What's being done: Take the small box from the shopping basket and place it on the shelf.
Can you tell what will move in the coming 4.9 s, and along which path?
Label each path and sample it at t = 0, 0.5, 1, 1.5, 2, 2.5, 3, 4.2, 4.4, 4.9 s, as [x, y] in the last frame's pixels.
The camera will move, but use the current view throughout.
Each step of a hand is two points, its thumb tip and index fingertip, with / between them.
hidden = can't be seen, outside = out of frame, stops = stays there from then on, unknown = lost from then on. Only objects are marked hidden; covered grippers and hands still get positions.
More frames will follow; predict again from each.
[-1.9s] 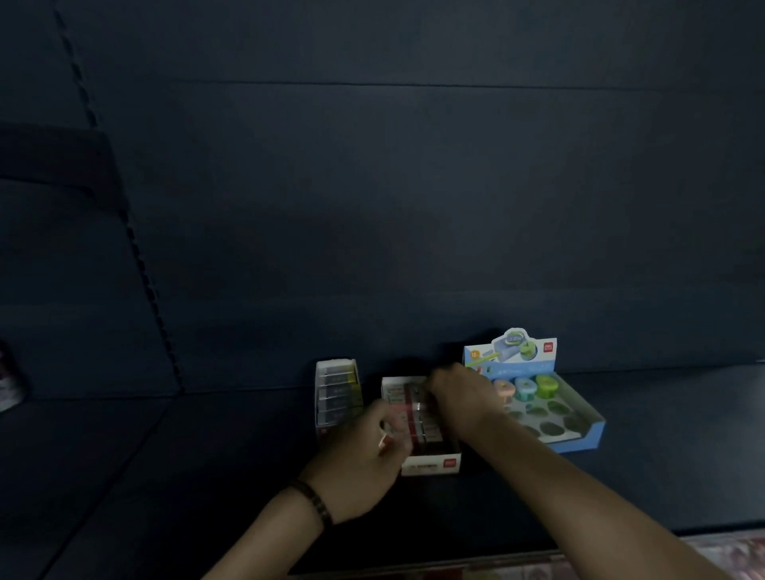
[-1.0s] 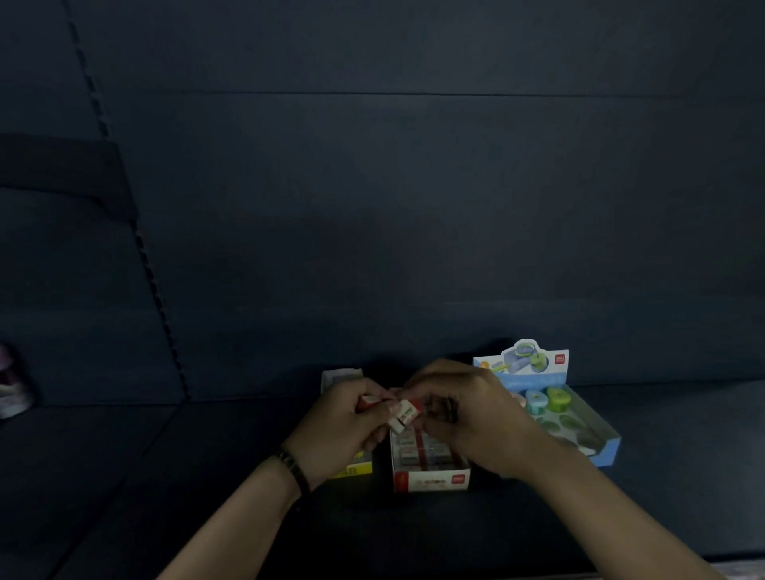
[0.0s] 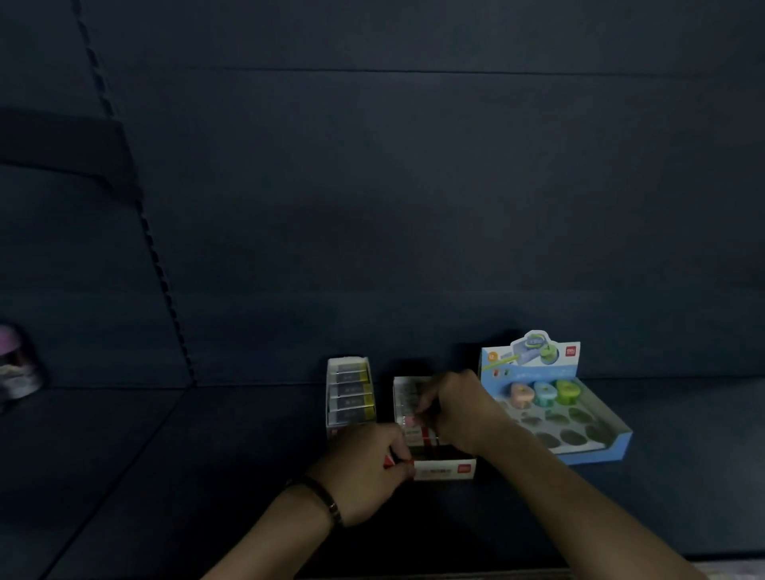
small red and white eraser box: [390, 460] [396, 403] [425, 388] [437, 395] hidden hidden hidden hidden hidden hidden
left hand: [419, 464]/[412, 461] [390, 408]/[406, 384] [432, 396]/[426, 364] [434, 416]/[434, 380] [429, 451]/[439, 446] [426, 450]/[437, 451] outside unknown
right hand: [428, 410]/[416, 412] [442, 373]/[436, 382] [443, 382]/[443, 385] [458, 403]/[455, 395] [463, 404]/[460, 407] [463, 407]/[459, 406] outside unknown

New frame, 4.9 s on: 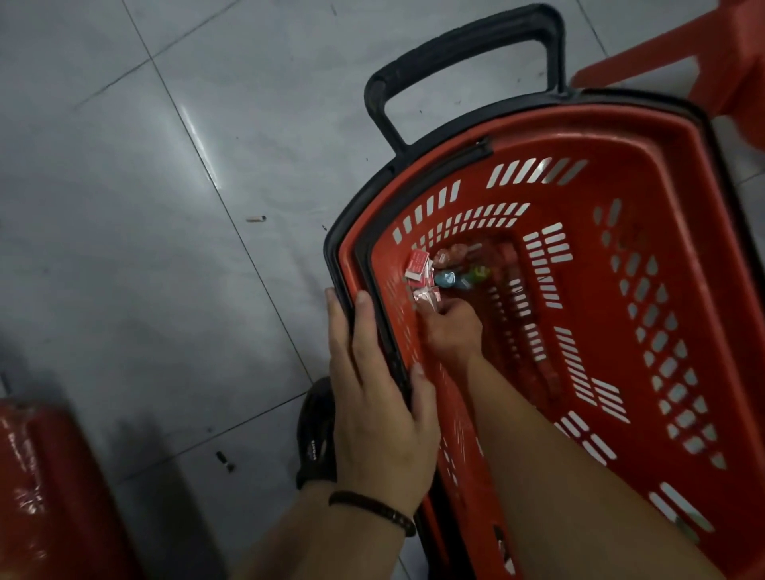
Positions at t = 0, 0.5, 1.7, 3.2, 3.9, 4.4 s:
left hand: [416, 359]/[360, 292] [448, 359]/[461, 338] unknown
right hand: [418, 297]/[425, 320] [417, 466]/[530, 373] unknown

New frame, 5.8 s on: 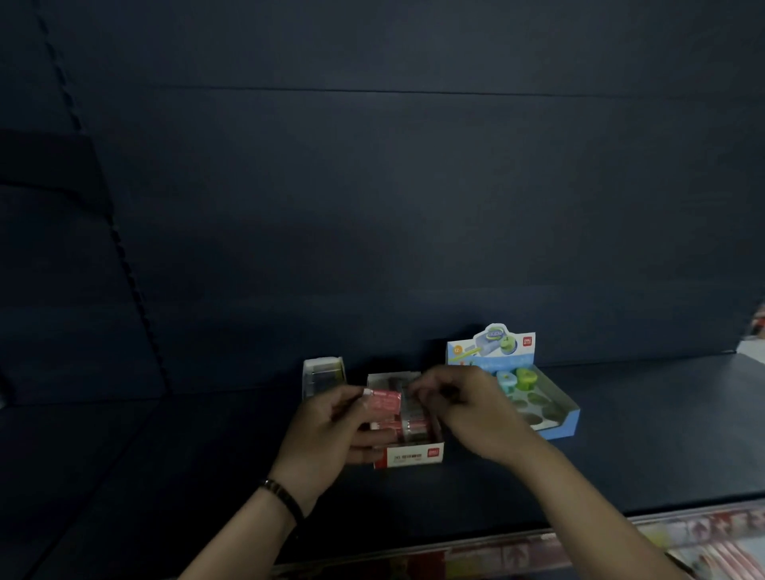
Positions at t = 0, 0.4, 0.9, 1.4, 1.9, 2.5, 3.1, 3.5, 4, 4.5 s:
small red and white eraser box: [382, 401] [399, 393] [400, 407] [390, 439] [397, 431] hidden hidden hidden hidden hidden
left hand: [371, 398]/[381, 394] [378, 403]/[387, 390] [387, 421]/[388, 397] [388, 459]/[383, 443] [382, 459]/[380, 449] outside unknown
right hand: [431, 395]/[412, 398] [422, 383]/[417, 406] [416, 423]/[408, 402] [401, 426]/[399, 424] [417, 417]/[403, 413] unknown

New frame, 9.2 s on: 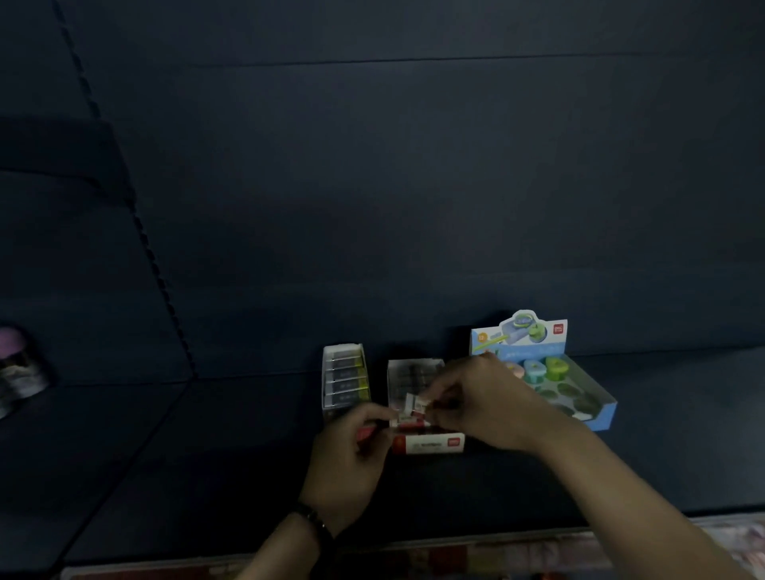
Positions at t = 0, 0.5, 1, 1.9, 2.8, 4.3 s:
small red and white eraser box: [367, 432] [365, 441] [384, 433] [442, 406] [436, 427] hidden
left hand: [391, 428]/[401, 416] [384, 443]/[393, 428] [380, 439]/[398, 415] [415, 426]/[413, 391] [403, 444]/[412, 438] unknown
right hand: [431, 412]/[421, 401] [420, 422]/[411, 427] [431, 411]/[414, 408] [458, 403]/[457, 405] [460, 425]/[439, 431] unknown

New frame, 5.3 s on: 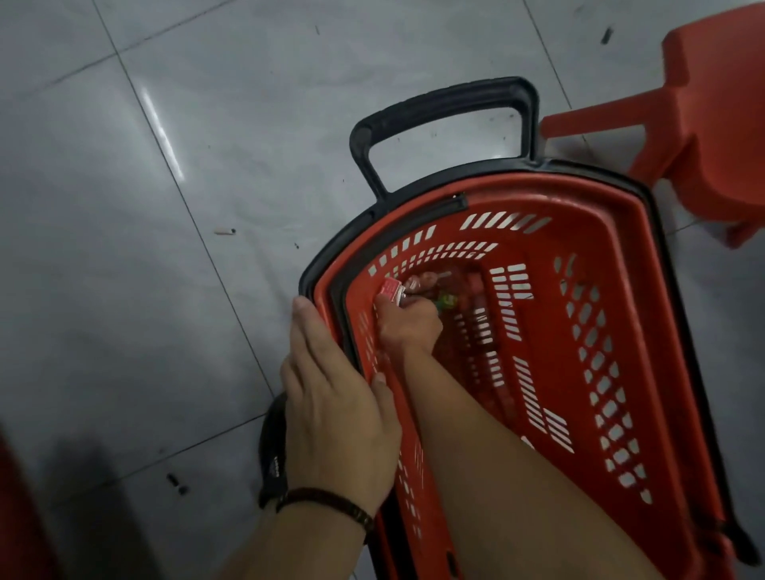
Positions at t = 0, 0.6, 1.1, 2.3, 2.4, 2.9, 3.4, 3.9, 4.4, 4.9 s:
small red and white eraser box: [392, 291] [400, 323] hidden hidden hidden hidden hidden hidden hidden hidden
left hand: [387, 368]/[298, 298] [352, 286]/[348, 290] unknown
right hand: [382, 293]/[388, 308] [334, 347]/[404, 339] unknown

